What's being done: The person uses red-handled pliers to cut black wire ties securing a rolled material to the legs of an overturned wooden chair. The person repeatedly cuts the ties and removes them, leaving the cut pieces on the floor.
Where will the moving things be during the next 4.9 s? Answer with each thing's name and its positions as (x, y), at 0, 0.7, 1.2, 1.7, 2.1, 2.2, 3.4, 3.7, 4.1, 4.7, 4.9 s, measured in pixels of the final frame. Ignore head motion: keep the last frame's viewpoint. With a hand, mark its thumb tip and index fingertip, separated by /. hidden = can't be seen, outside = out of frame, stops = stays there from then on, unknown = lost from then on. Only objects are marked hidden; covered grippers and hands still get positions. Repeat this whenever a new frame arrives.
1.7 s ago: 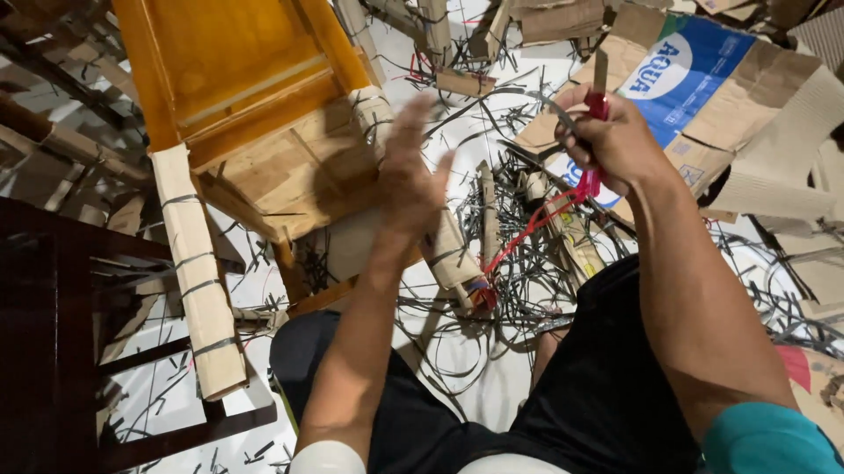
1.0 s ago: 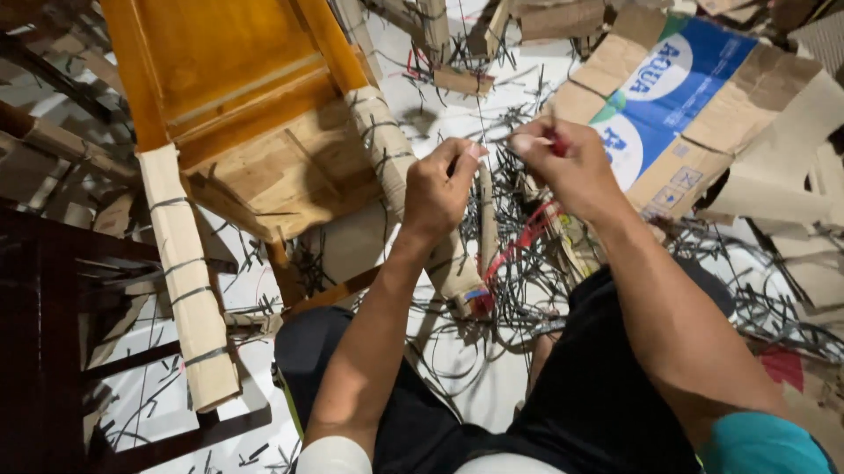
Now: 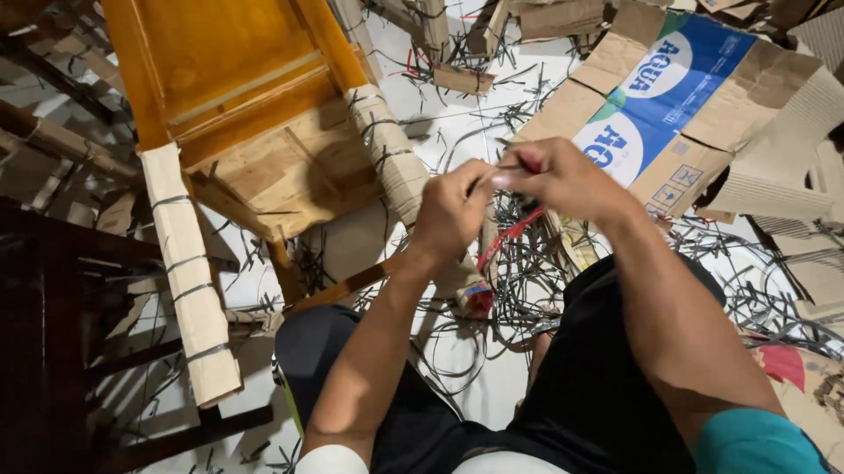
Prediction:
red-handled cutter with red cord: (524, 161) (588, 104) (480, 144) (468, 152) (477, 143) (479, 142) (462, 125) (455, 136) (451, 142) (459, 132) (459, 133)
long black tie strap: (493, 174) (526, 132) (451, 167) (440, 174) (434, 172) (435, 173) (420, 153) (419, 163) (417, 166) (424, 170) (424, 164)
left hand: (493, 179)/(494, 192) (377, 207)/(378, 209) (423, 223)/(410, 219) (385, 210)/(398, 218) (373, 177)/(383, 192) (377, 169)/(390, 180) (420, 161)/(410, 185) (413, 185)/(410, 183) (410, 176)/(411, 175) (409, 190)/(402, 188) (400, 181)/(402, 178)
right hand: (498, 178)/(498, 186) (573, 120)/(574, 131) (463, 166)/(462, 171) (453, 170)/(452, 179) (461, 164)/(458, 169) (459, 163)/(457, 169) (427, 132)/(423, 133) (428, 145)/(425, 148) (424, 151)/(424, 160) (426, 137)/(427, 149) (427, 138)/(427, 149)

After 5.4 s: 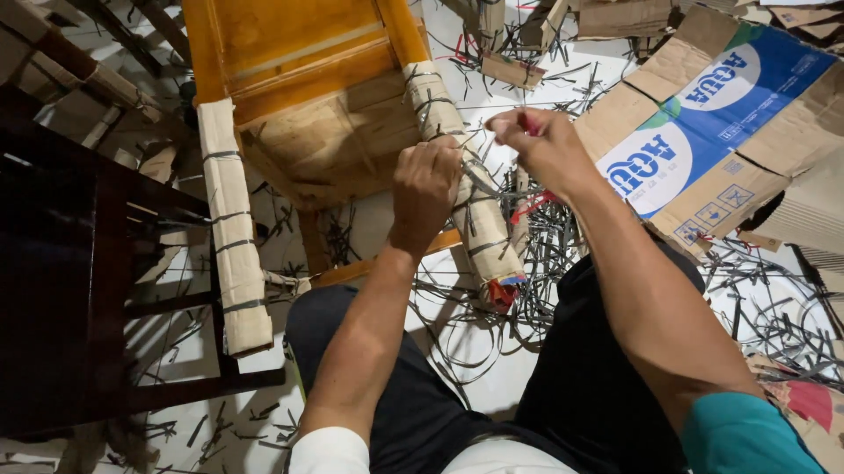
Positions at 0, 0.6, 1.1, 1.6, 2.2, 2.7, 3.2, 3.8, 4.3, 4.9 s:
red-handled cutter with red cord: (525, 122) (499, 136) (514, 143) (449, 157) (503, 130) (512, 120) (542, 101) (518, 123) (525, 122) (489, 140)
long black tie strap: (472, 136) (460, 159) (447, 167) (408, 177) (441, 166) (477, 104) (488, 132) (479, 143) (469, 131) (455, 150)
left hand: (463, 151)/(456, 162) (443, 167)/(439, 171) (390, 163)/(411, 176) (406, 156)/(423, 169) (407, 134)/(426, 162) (467, 142)/(467, 126) (471, 152)/(469, 151) (474, 159)/(473, 152) (467, 149)/(467, 149) (459, 146)/(459, 147)
right hand: (495, 135)/(489, 135) (487, 139)/(494, 152) (485, 145)/(492, 158) (447, 173)/(446, 173) (479, 136)/(485, 152) (495, 132)/(494, 140) (520, 108)/(513, 117) (494, 147)/(490, 111) (494, 124)/(488, 89) (461, 164)/(461, 133)

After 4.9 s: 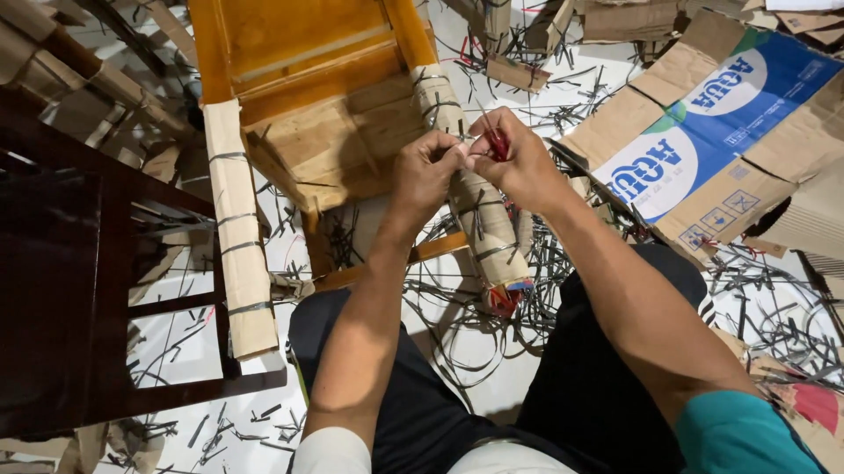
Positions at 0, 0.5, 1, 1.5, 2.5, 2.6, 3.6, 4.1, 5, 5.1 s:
red-handled cutter with red cord: (498, 144) (480, 155) (480, 154) (492, 148) (507, 139) (507, 139) (551, 134) (662, 96) (514, 175) (509, 175)
long black tie strap: (464, 153) (455, 156) (458, 156) (461, 159) (472, 160) (473, 159) (505, 151) (554, 122) (446, 130) (447, 131)
left hand: (468, 149)/(468, 150) (459, 165)/(441, 135) (455, 164)/(440, 131) (451, 163)/(451, 154) (452, 173)/(455, 178) (454, 167)/(462, 172) (500, 155)/(501, 154) (489, 146)/(495, 142) (451, 133)/(466, 133) (452, 133)/(465, 134)
right hand: (470, 167)/(471, 136) (461, 157)/(476, 167) (472, 164)/(478, 170) (469, 167)/(472, 178) (490, 149)/(509, 160) (490, 148)/(507, 159) (531, 157)/(525, 162) (641, 88)/(627, 96) (501, 186)/(501, 167) (497, 186)/(501, 168)

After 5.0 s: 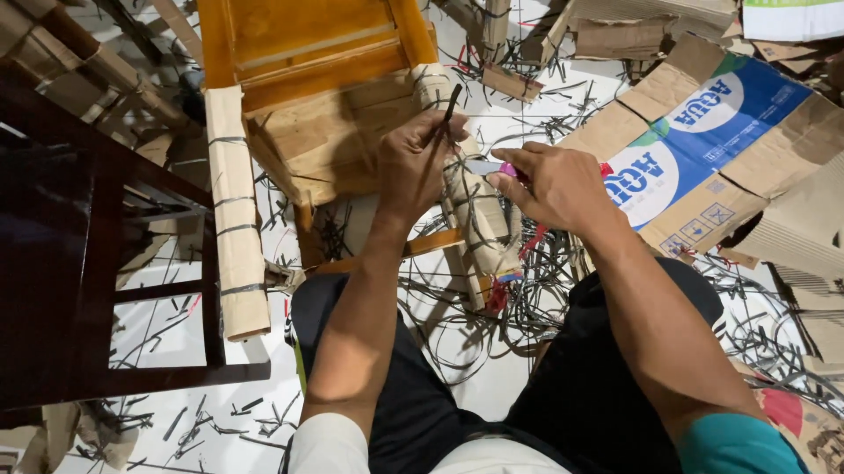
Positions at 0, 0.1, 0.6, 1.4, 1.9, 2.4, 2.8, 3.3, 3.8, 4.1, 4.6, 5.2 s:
red-handled cutter with red cord: (509, 170) (505, 170) (488, 164) (558, 144) (510, 165) (498, 160) (599, 124) (671, 129) (730, 127) (751, 129) (755, 130) (749, 136)
long black tie strap: (448, 121) (449, 122) (450, 126) (396, 138) (404, 140) (404, 154) (507, 156) (538, 153) (566, 147) (568, 143) (555, 129) (591, 155)
left hand: (452, 125)/(467, 125) (453, 124)/(466, 126) (455, 127)/(469, 127) (354, 100)/(370, 96) (344, 113)/(373, 107) (325, 133)/(374, 126) (384, 153)/(383, 137) (440, 166)/(441, 167) (456, 177)/(457, 181) (448, 166)/(448, 174) (404, 143)/(408, 150) (498, 169)/(495, 184)
right hand: (497, 179)/(498, 162) (493, 179)/(497, 164) (478, 179)/(485, 161) (527, 151)/(520, 147) (490, 163)/(495, 169) (479, 167)/(476, 177) (563, 113)/(568, 146) (639, 109)/(627, 142) (698, 104)/(686, 134) (721, 104)/(706, 129) (726, 110)/(709, 132) (713, 115)/(701, 149)

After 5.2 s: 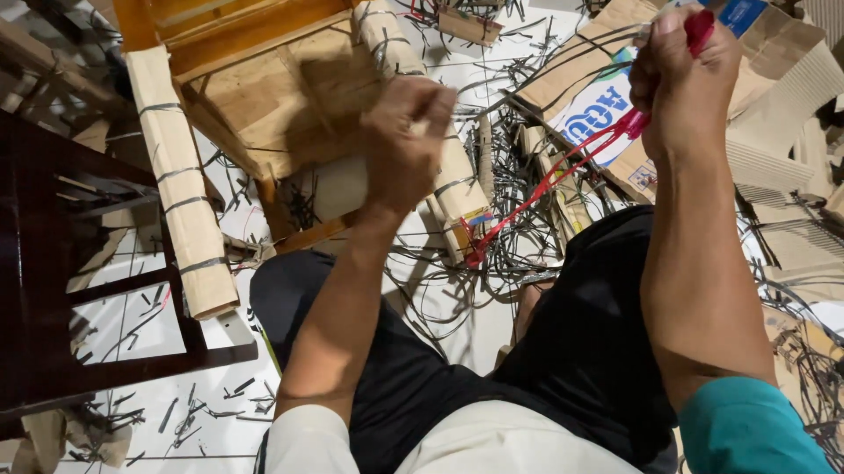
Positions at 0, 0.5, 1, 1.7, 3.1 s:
red-handled cutter with red cord: (699, 29) (670, 44) (742, 29) (585, 65) (409, 276)
long black tie strap: (541, 71) (538, 74) (542, 74) (341, 55) (358, 294)
left hand: (446, 99)/(446, 116) (562, 138)/(544, 98) (476, 99)/(480, 119) (180, 50)/(204, 33) (173, 177)/(188, 185)
right hand: (661, 10)/(652, 52) (631, 29)/(621, 67) (704, 3)/(689, 28) (551, 59)/(535, 58) (389, 284)/(380, 302)

